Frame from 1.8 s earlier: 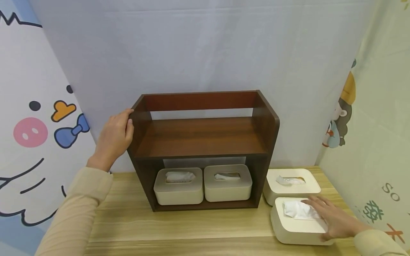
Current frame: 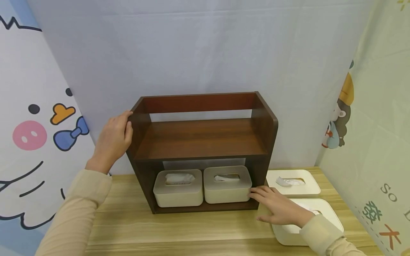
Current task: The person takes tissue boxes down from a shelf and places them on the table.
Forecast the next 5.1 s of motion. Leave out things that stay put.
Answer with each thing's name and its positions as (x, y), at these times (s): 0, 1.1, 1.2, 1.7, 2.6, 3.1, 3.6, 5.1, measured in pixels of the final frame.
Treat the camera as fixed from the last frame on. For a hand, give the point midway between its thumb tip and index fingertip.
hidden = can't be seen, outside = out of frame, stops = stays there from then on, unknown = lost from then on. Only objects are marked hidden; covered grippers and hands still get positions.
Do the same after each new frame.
cream tissue box: (227, 184) (227, 184) (227, 184) (227, 184) (226, 185) (226, 185) (226, 185) (228, 201)
right hand: (245, 201) (220, 179) (220, 178) (221, 177) (223, 179) (223, 179) (223, 179) (224, 193)

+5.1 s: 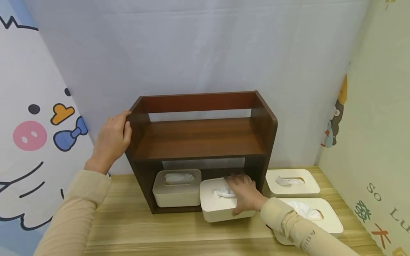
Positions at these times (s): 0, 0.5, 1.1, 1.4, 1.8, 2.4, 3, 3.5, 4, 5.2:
cream tissue box: (228, 198) (229, 218) (236, 225) stops
right hand: (224, 191) (226, 209) (233, 217) (233, 217) (233, 219) (225, 208) (206, 192) (193, 183) (189, 180) (185, 181)

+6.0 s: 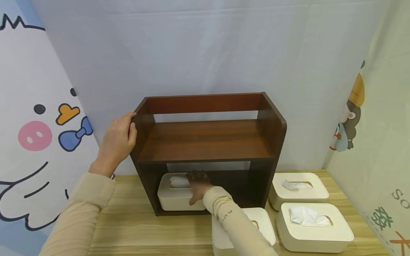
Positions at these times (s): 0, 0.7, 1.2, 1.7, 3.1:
cream tissue box: (183, 191) (183, 192) (183, 196) (182, 208) hidden
right hand: (186, 186) (186, 186) (186, 190) (186, 200) unknown

